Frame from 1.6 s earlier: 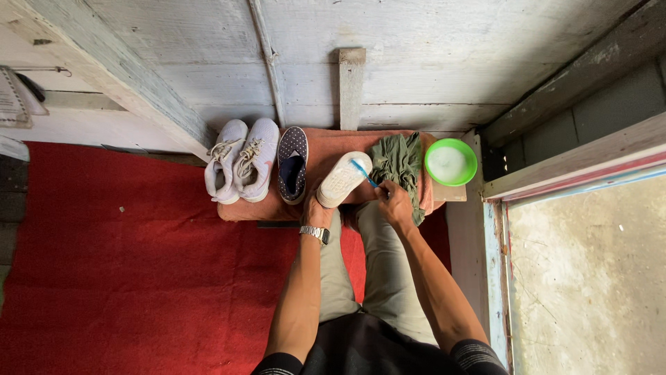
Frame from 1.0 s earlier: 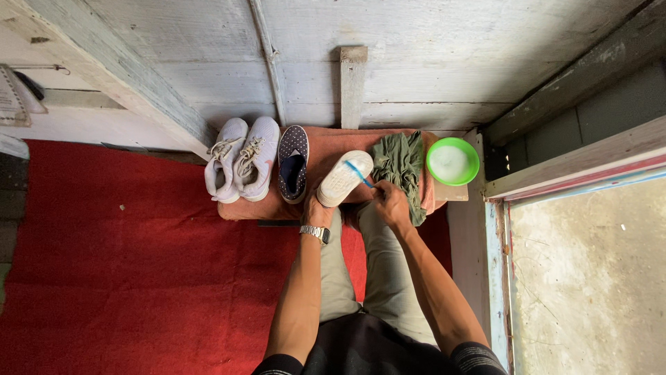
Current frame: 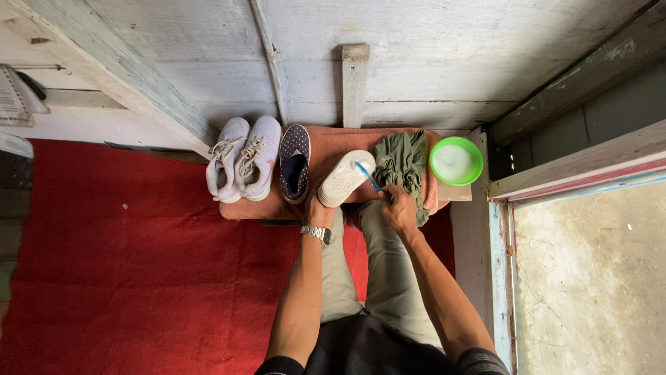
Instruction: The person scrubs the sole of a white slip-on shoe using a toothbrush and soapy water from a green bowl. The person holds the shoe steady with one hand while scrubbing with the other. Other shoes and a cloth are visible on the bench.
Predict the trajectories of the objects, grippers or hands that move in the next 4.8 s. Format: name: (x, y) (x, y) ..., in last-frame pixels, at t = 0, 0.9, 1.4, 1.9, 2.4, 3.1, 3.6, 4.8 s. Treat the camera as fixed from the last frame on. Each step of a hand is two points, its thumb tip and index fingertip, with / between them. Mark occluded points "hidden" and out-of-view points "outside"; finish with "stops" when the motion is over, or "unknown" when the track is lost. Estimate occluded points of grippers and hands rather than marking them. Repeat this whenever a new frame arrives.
blue toothbrush: (370, 178) (376, 172) (368, 177) (374, 173) (366, 176) (375, 173) (370, 178) (354, 189)
left hand: (330, 187)/(326, 175) (344, 195)/(333, 180) (346, 191)/(338, 179) (345, 193)/(333, 179) (331, 187)/(332, 176) (318, 184)/(320, 175) stops
right hand: (381, 191)/(382, 195) (386, 185)/(388, 187) (377, 190)/(379, 192) (383, 185)/(385, 189) (376, 189)/(377, 190) (384, 186)/(386, 188) (382, 188)/(383, 192) (364, 201)/(364, 202)

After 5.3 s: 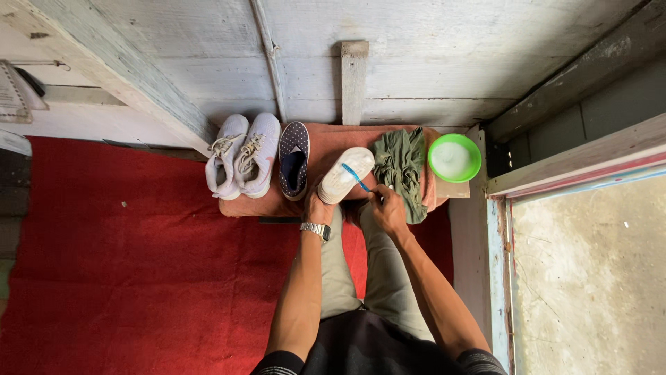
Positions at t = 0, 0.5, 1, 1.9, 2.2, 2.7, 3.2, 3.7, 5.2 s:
blue toothbrush: (360, 181) (359, 183) (354, 186) (358, 185) (352, 192) (356, 186) (346, 191) (356, 188) (355, 189)
right hand: (369, 193)/(371, 195) (368, 195)/(371, 195) (365, 197)/(369, 198) (371, 197)/(373, 197) (368, 201)/(371, 202) (368, 199)/(371, 199) (360, 203)/(364, 203) (370, 201)/(372, 203) (370, 206)/(370, 208)

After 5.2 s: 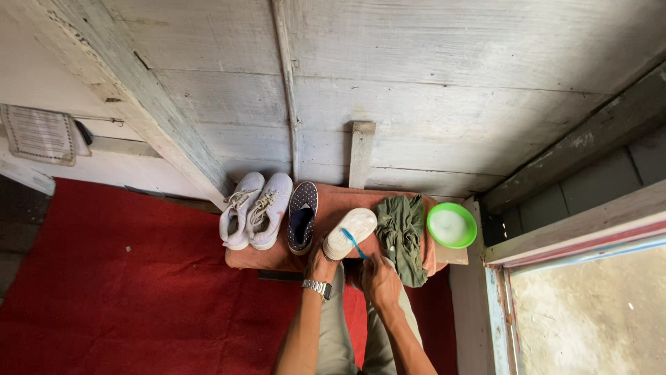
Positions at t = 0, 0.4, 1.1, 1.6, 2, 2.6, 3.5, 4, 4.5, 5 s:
left hand: (328, 242)/(327, 230) (325, 238)/(329, 229) (337, 245)/(331, 231) (343, 253)/(331, 233) (337, 251)/(333, 233) (342, 247)/(332, 232) (337, 247)/(335, 236) (332, 246)/(330, 234) (338, 249)/(330, 231) (322, 237)/(326, 228)
right hand: (369, 262)/(369, 264) (369, 263)/(369, 268) (369, 263)/(368, 263) (366, 272)/(366, 279) (367, 272)/(367, 277) (368, 264)/(369, 269) (367, 272)/(366, 276) (368, 264)/(368, 271) (363, 268)/(365, 276) (367, 265)/(369, 266)

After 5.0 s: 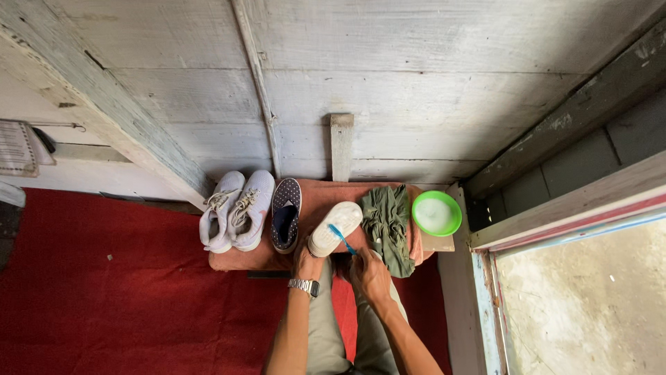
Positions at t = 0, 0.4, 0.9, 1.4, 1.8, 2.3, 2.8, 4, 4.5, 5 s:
blue toothbrush: (344, 241) (345, 242) (336, 251) (342, 243) (343, 239) (338, 246) (340, 246) (343, 236) stops

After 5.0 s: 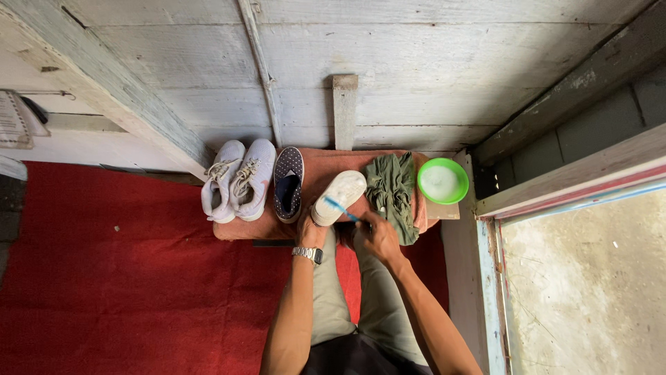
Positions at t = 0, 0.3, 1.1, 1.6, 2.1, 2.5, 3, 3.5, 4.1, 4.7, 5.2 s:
blue toothbrush: (344, 211) (340, 216) (345, 215) (354, 206) (343, 215) (344, 217) (344, 220) (355, 216) (369, 204) (345, 217) (357, 213)
right hand: (359, 224)/(362, 226) (356, 227)/(360, 227) (357, 226)/(360, 226) (363, 221)/(365, 220) (358, 227)/(363, 229) (359, 227)/(362, 229) (356, 232)/(357, 233) (373, 222)/(374, 234) (376, 218)/(377, 219) (358, 228)/(362, 227) (364, 222)/(368, 223)

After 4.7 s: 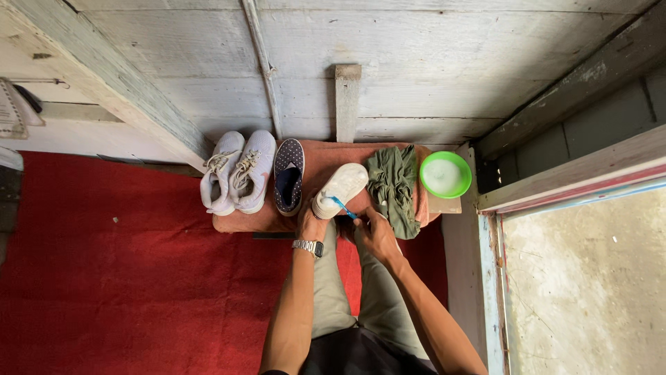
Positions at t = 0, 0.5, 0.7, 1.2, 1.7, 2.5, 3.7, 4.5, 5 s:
blue toothbrush: (344, 208) (357, 204) (350, 209) (352, 202) (350, 204) (350, 207) (366, 195) (351, 207) (349, 202)
right hand: (358, 219)/(362, 218) (364, 213)/(368, 214) (360, 216)/(364, 219) (360, 214)/(364, 215) (359, 216)/(361, 215) (361, 215)/(365, 220) (380, 209)/(376, 208) (362, 216)/(365, 217) (360, 216)/(362, 216)

